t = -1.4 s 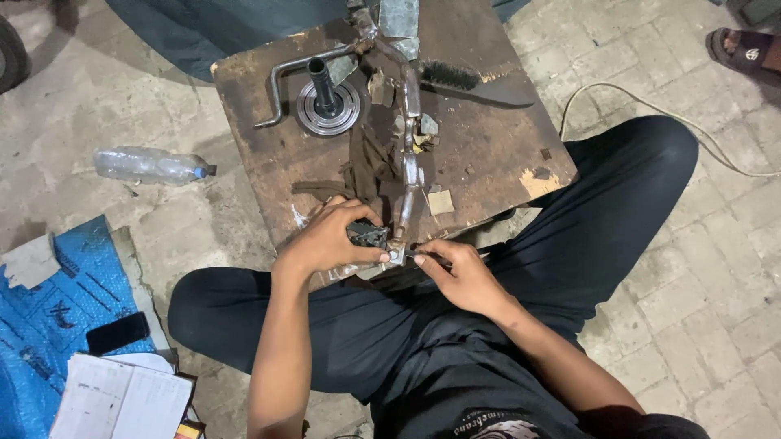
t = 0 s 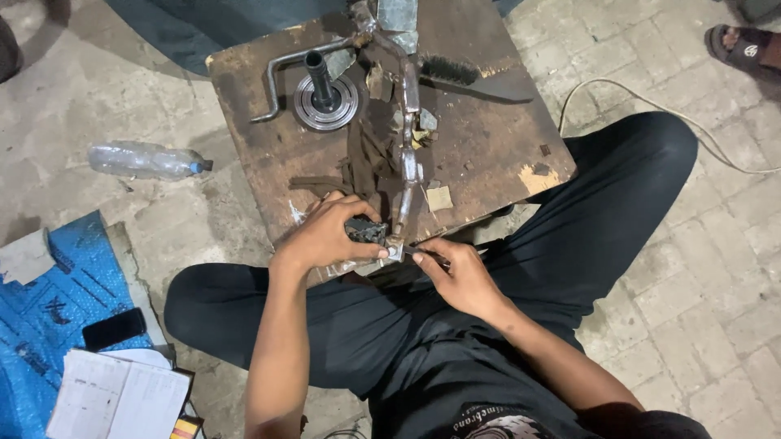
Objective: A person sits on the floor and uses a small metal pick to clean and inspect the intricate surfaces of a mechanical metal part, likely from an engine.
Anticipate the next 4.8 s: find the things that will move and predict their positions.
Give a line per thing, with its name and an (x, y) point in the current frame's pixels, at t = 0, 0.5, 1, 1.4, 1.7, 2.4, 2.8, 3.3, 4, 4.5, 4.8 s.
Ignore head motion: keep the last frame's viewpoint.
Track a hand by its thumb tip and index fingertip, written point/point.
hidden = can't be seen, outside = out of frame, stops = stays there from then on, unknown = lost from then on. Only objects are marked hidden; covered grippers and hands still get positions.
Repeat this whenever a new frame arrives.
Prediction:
small flat metal pick: (421, 251) (421, 252) (422, 250) (419, 251) (420, 251) (430, 238) (434, 238) (434, 241) (420, 256) stops
right hand: (419, 259)/(418, 255) (421, 258)/(417, 254) (418, 258)/(416, 252) (415, 257)/(417, 248) (417, 258)/(420, 249) (438, 242)/(436, 257) (443, 243)/(446, 254) (440, 246)/(443, 260) (423, 261)/(409, 263) (418, 256)/(410, 252) (420, 260)/(412, 257)

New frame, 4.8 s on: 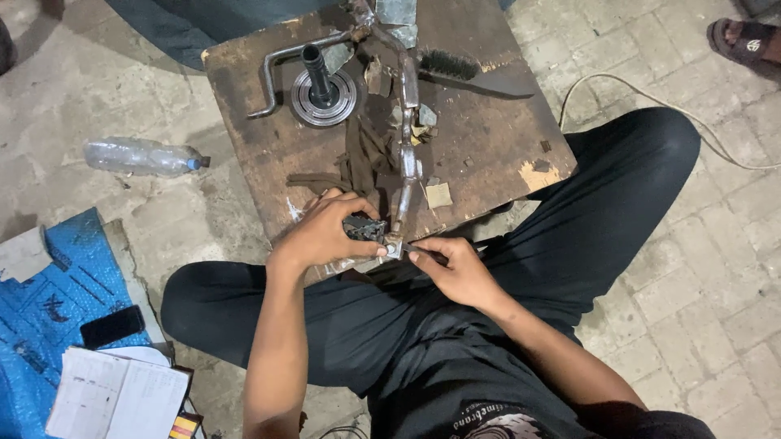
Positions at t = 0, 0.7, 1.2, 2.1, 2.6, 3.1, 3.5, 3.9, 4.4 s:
small flat metal pick: (421, 250) (421, 248) (439, 235) (421, 245) stops
right hand: (418, 257)/(410, 254) (415, 256)/(417, 244) (439, 246)/(438, 238) (419, 252)/(419, 250) (428, 250)/(423, 250) (420, 254)/(419, 250) stops

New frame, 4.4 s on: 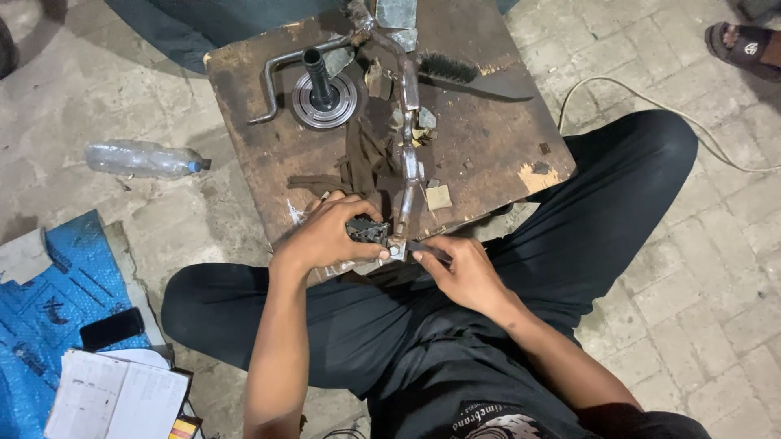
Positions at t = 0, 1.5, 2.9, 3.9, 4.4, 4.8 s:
small flat metal pick: (422, 248) (424, 249) (412, 244) (406, 244) stops
left hand: (382, 252)/(377, 223) (380, 251)/(376, 224) (374, 260)/(362, 237) stops
right hand: (422, 257)/(423, 251) (420, 254)/(415, 254) (425, 244)/(426, 266) (411, 242)/(420, 264) stops

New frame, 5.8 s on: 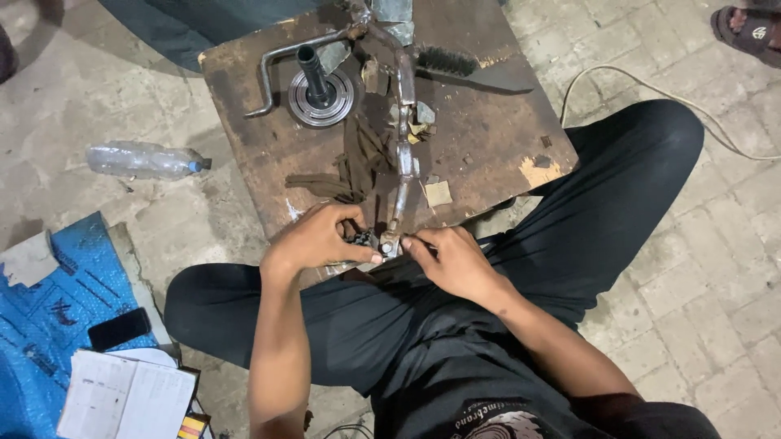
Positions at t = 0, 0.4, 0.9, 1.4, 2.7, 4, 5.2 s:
small flat metal pick: (406, 240) (412, 238) (419, 242) (417, 238) (406, 250) (414, 257) (414, 257)
black ridged mechanical part: (359, 235) (359, 235) (360, 235) (360, 238) (365, 240) (373, 243) (373, 242)
left hand: (374, 257)/(363, 234) (374, 260)/(362, 235) (374, 260)/(363, 235) (373, 259)/(362, 235) (388, 262)/(373, 217) (394, 266)/(391, 213) (395, 265)/(392, 214)
right hand: (411, 241)/(420, 262) (412, 242)/(417, 259) (421, 245)/(424, 256) (413, 238)/(420, 250) (410, 260)/(405, 266) (417, 263)/(410, 256) (418, 264)/(412, 259)

